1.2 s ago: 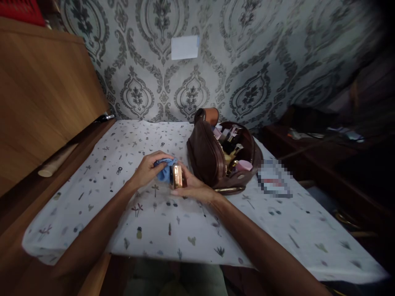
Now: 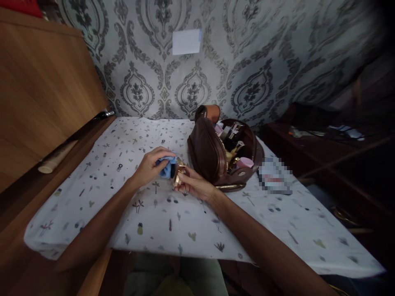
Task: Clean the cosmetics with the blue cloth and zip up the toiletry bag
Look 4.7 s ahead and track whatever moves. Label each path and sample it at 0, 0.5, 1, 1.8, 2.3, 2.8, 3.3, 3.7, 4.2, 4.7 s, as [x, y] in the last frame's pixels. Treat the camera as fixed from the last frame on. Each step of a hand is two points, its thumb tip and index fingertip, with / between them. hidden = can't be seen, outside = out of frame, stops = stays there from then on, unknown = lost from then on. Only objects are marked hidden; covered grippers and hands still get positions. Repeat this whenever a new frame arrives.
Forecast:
blue cloth: [167, 168] [162, 173] [170, 171] [169, 169] [172, 164] [172, 164] [179, 169] [185, 179] [164, 168] [171, 174]
square gold and black compact: [177, 173] [181, 164] [178, 176] [179, 170] [177, 171] [174, 177] [181, 167] [186, 159] [178, 172] [195, 174]
left hand: [167, 160]/[176, 157] [167, 165]/[174, 164] [175, 165]/[179, 161] [173, 160]/[177, 158] [179, 173]/[181, 162] [179, 169]/[184, 161] [181, 175]/[191, 165] [187, 183]/[198, 174] [174, 156]/[174, 160] [178, 153]/[172, 158]
right hand: [177, 174]/[173, 168] [189, 155]/[173, 168] [180, 166]/[169, 176] [187, 156]/[173, 174] [179, 173]/[172, 164] [174, 171]/[173, 172] [188, 157]/[176, 175] [192, 154]/[179, 170] [189, 161]/[168, 178] [203, 183]/[188, 180]

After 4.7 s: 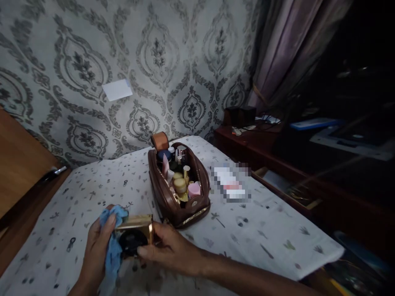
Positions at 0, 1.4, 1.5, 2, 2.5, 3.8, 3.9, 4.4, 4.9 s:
blue cloth: [113, 243] [152, 199] [155, 196] [158, 194] [159, 177] [156, 179] stops
square gold and black compact: [134, 237] [157, 231] [161, 225] [191, 196] [185, 147] [170, 155] stops
brown leather toiletry bag: [179, 183] [179, 183] [179, 183] [179, 183] [182, 189] stops
right hand: [135, 254]/[132, 244] [160, 238]/[154, 236] [166, 232]/[160, 235] [191, 209]/[187, 194] [185, 150]/[188, 135] [170, 159]/[171, 158] [170, 158]/[171, 158] [172, 157]/[169, 155] [174, 153]/[170, 152]

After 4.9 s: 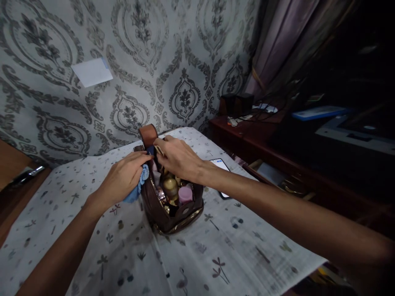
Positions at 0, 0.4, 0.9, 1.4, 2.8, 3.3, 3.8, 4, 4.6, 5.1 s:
blue cloth: [139, 184] [137, 183] [136, 183] [136, 187] [136, 189] [134, 190] [133, 198] [138, 205] [145, 202] [143, 201]
square gold and black compact: [159, 154] [156, 151] hidden hidden hidden hidden [148, 174] [148, 174] hidden hidden
left hand: [141, 165]/[153, 158] [134, 166]/[143, 150] [132, 166]/[140, 151] [131, 169]/[141, 155] [132, 172]/[141, 158] [131, 172]/[140, 158] [130, 176]/[132, 166] [134, 181]/[134, 169] [140, 179]/[141, 168] [140, 179]/[141, 168]
right hand: [161, 152]/[157, 150] [160, 145]/[153, 141] [150, 161]/[146, 156] [157, 164]/[157, 165] [153, 182]/[152, 169] [154, 173]/[144, 166] [159, 170]/[151, 154] [177, 143]/[175, 132] [167, 149]/[163, 142] [163, 156]/[163, 141]

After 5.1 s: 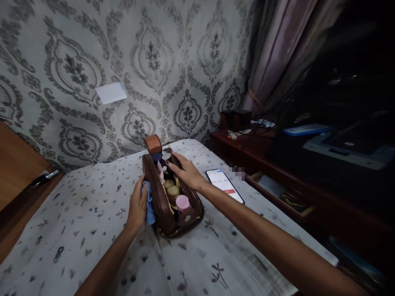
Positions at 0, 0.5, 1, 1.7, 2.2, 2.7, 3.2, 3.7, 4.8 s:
blue cloth: [149, 204] [148, 204] [146, 205] [160, 172] [158, 174] [159, 172] [154, 175] hidden [155, 173]
left hand: [147, 182]/[148, 174] [146, 182]/[147, 173] [145, 182]/[147, 173] [157, 164]/[168, 154] [154, 166]/[164, 161] [154, 167]/[166, 160] [153, 167]/[167, 159] [169, 176]/[178, 172] [169, 166]/[169, 160]
right hand: [168, 163]/[168, 151] [170, 169]/[161, 156] [172, 168]/[168, 151] [180, 185]/[180, 164] [180, 185]/[179, 165] [179, 183]/[179, 165] [180, 180]/[178, 163] [184, 180]/[179, 168] [184, 181]/[182, 169]

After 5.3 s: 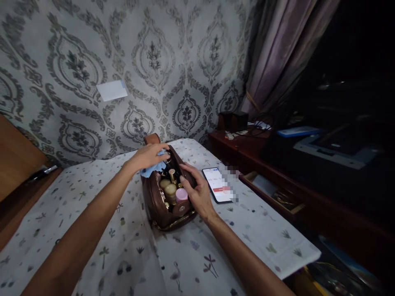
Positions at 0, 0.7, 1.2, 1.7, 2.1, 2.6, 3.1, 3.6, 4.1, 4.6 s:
blue cloth: [154, 167] [145, 171] [137, 175] [137, 176] [130, 183] [132, 183] [155, 161] [152, 159] [137, 187] [138, 175]
clear bottle with silver cap: hidden [167, 157] [169, 156] [159, 150] [157, 158] [158, 159] [170, 169] [167, 172] [163, 177] [160, 174]
left hand: [168, 156]/[168, 152] [162, 168]/[161, 167] [159, 162]/[159, 165] [156, 162]/[155, 161] [158, 167]/[159, 160] [156, 168]/[158, 161] [160, 171]/[159, 163] [156, 170]/[157, 171] [157, 167]/[162, 163] [148, 157]/[153, 151]
right hand: [181, 176]/[179, 165] [171, 160]/[163, 154] [171, 157]/[165, 156] [159, 142]/[160, 140] [162, 168]/[160, 155] [166, 167]/[168, 165] [170, 159]/[168, 163] [168, 170]/[171, 167] [164, 174]/[163, 167] [175, 155]/[178, 146]

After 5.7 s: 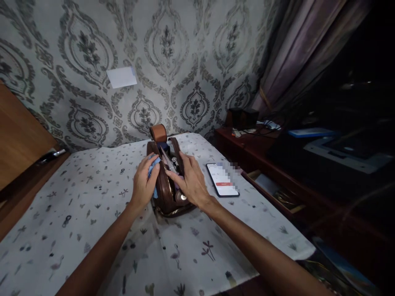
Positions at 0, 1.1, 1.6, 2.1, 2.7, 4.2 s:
blue cloth: [154, 169] [151, 158] [104, 192] [101, 185] stops
left hand: [157, 163]/[159, 156] [148, 148]/[150, 146] [128, 173]/[123, 170] [160, 128]/[159, 132] [164, 126]/[165, 123] [162, 142]/[168, 138]
right hand: [166, 169]/[177, 152] [152, 163]/[158, 150] [155, 163]/[157, 147] [156, 162]/[157, 147] [156, 162]/[158, 147] [168, 156]/[170, 134]

